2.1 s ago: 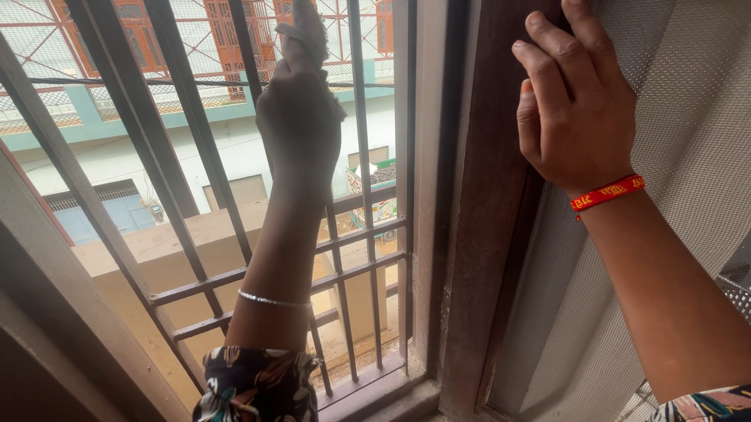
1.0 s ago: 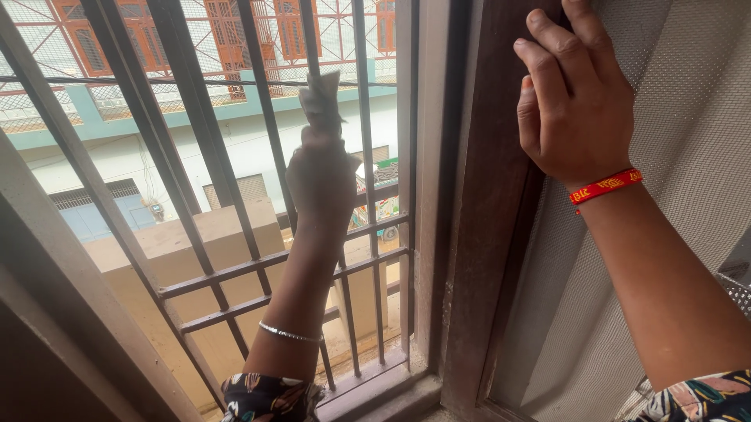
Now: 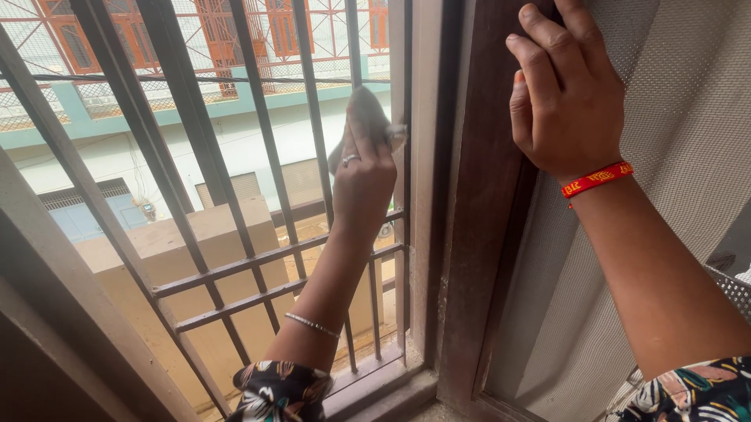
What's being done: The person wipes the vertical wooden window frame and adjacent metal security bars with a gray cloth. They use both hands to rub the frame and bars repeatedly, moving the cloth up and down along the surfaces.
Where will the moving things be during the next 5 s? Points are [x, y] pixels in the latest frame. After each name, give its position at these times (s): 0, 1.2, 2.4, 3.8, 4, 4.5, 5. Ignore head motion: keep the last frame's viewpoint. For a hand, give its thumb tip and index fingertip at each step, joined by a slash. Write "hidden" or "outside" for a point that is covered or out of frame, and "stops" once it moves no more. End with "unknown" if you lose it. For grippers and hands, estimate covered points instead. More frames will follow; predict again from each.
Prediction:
gray cloth: [371, 127] [378, 162] [381, 191] [364, 225] [362, 229] [364, 203] [367, 217]
left hand: [375, 142]/[371, 130] [366, 177]/[377, 156] [373, 200]/[374, 165] [332, 192]/[327, 199] [328, 193]/[324, 198] [334, 192]/[323, 188] [324, 197]/[308, 153]
right hand: [526, 63]/[519, 41] [517, 70]/[509, 47] [374, 198]/[384, 176] [364, 226]/[372, 215] [379, 232]/[374, 215] [385, 211]/[373, 199] [387, 226]/[374, 210]

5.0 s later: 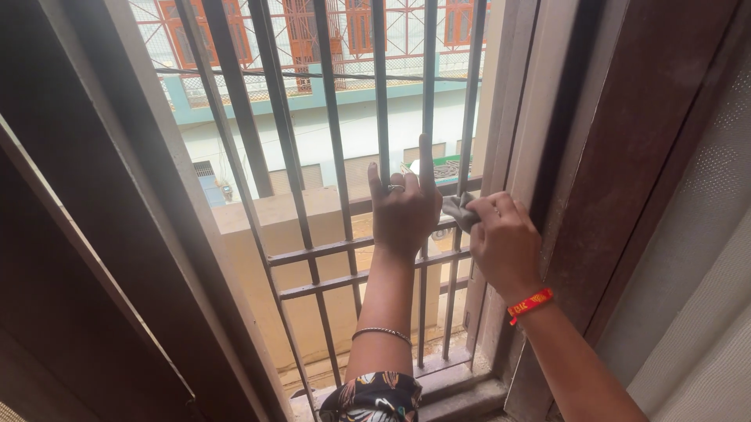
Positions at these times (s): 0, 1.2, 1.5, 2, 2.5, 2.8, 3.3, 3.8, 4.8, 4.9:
gray cloth: [461, 210] [468, 186] [462, 167] [465, 163] [472, 159] [466, 196] [460, 136] [458, 106] [466, 55] [462, 60]
left hand: [421, 185]/[416, 139] [437, 185]/[433, 135] [437, 186]/[435, 136] [433, 173]/[432, 133] [440, 180]/[450, 143] [456, 199]/[463, 159] [433, 189]/[438, 144] [436, 191]/[445, 142] [434, 188]/[440, 146] [432, 189]/[438, 145]
right hand: [481, 221]/[471, 204] [493, 192]/[483, 171] [477, 176]/[463, 147] [488, 174]/[474, 145] [473, 171]/[462, 149] [462, 199]/[457, 182] [469, 140]/[474, 141] [481, 92]/[478, 90] [489, 37]/[477, 24] [472, 44]/[473, 33]

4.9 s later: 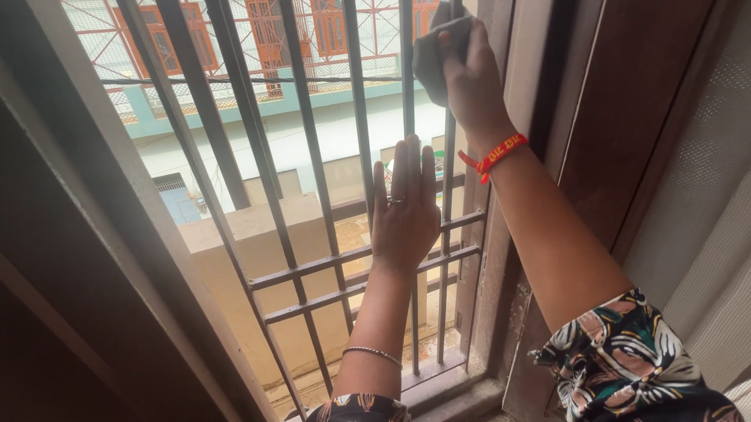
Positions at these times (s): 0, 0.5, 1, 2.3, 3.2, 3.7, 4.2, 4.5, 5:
gray cloth: [439, 56] [446, 171] [448, 195] [484, 163] [495, 113] [483, 152] [480, 168] [475, 195] [461, 198]
left hand: [418, 192]/[421, 146] [422, 189]/[420, 149] [423, 187]/[426, 146] [423, 184]/[428, 153] [417, 188]/[430, 151] [416, 189]/[437, 150] [428, 197]/[456, 159] [432, 197]/[454, 159] [435, 191]/[441, 151]
right hand: [448, 39]/[448, 27] [438, 169]/[438, 157] [456, 186]/[458, 154] [487, 162]/[485, 133] [504, 99]/[519, 66] [485, 141]/[501, 117] [488, 162]/[491, 132] [480, 205]/[478, 180] [459, 217]/[453, 196]

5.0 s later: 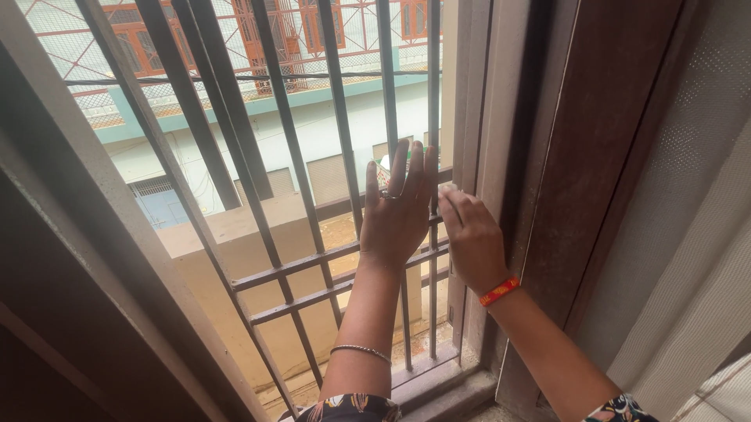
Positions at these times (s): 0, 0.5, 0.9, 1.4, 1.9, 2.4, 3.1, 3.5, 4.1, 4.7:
gray cloth: [449, 192] [475, 109] [505, 79] [563, 91] [595, 26] [582, 104] [569, 80] [615, 23] [632, 5] [623, 59]
left hand: [423, 186]/[427, 146] [416, 184]/[426, 146] [417, 186]/[425, 147] [416, 185]/[426, 148] [414, 188]/[428, 149] [413, 185]/[433, 146] [585, 189]/[563, 119] [653, 97]/[628, 17] [638, 83]/[642, 8] [601, 116]/[637, 67]
right hand: [448, 211]/[441, 191] [478, 116]/[465, 86] [512, 108]/[488, 86] [546, 118]/[538, 97] [641, 58]/[618, 13] [582, 108]/[572, 77] [577, 94]/[622, 24] [679, 85]/outside [711, 31]/outside [694, 34]/outside

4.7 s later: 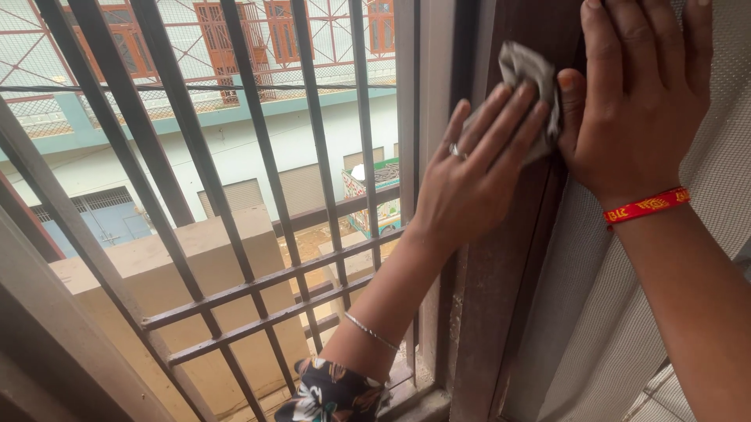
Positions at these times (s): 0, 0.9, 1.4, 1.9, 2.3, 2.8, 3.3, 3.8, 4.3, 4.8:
gray cloth: [528, 96] [554, 33] [516, 152] [527, 109] [523, 165] [531, 110] [533, 54] [511, 196] [532, 118] [503, 161]
left hand: [514, 150]/[540, 104] [524, 87]/[532, 15] [524, 205]/[521, 156] [527, 175]/[532, 122] [518, 215]/[529, 167] [526, 175]/[531, 124] [531, 118]/[540, 68] [493, 222]/[518, 201] [526, 167]/[558, 138] [519, 172]/[474, 113]
right hand: [581, 77]/[595, 10] [565, 84]/[584, 15] [566, 79]/[584, 17] [608, 61]/[594, 11] [625, 65]/[613, 1] [617, 68]/[612, 10] [596, 68]/[607, 12] [621, 72]/[610, 11] [550, 143]/[555, 68] [522, 156]/[506, 139]

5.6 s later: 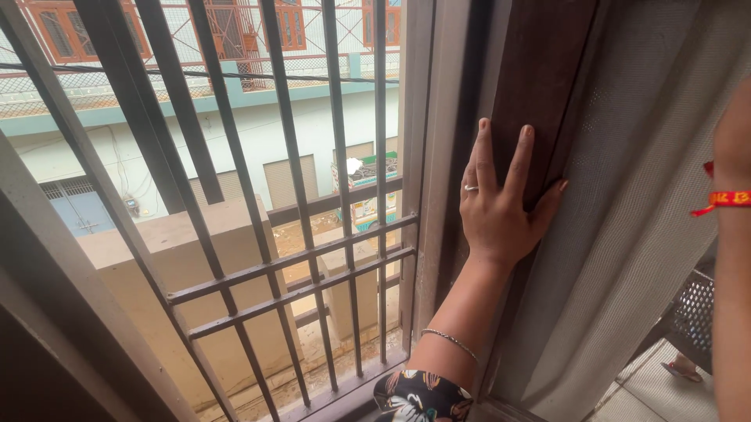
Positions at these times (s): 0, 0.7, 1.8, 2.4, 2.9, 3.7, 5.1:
gray cloth: [561, 91] [610, 24] [539, 55] [564, 127] [572, 89] [569, 60] [587, 24]
left hand: [564, 179]/[525, 128] [560, 180]/[525, 131] [526, 176]/[489, 131] [560, 181]/[533, 137] [559, 121]/[554, 73] [558, 92]/[578, 36] [563, 73]/[554, 16]
right hand: [638, 24]/outside [624, 47]/[620, 33] [563, 69]/[544, 47] [584, 132]/[607, 74] [578, 112]/[601, 76] [591, 112]/[611, 71] [582, 126]/[602, 60]

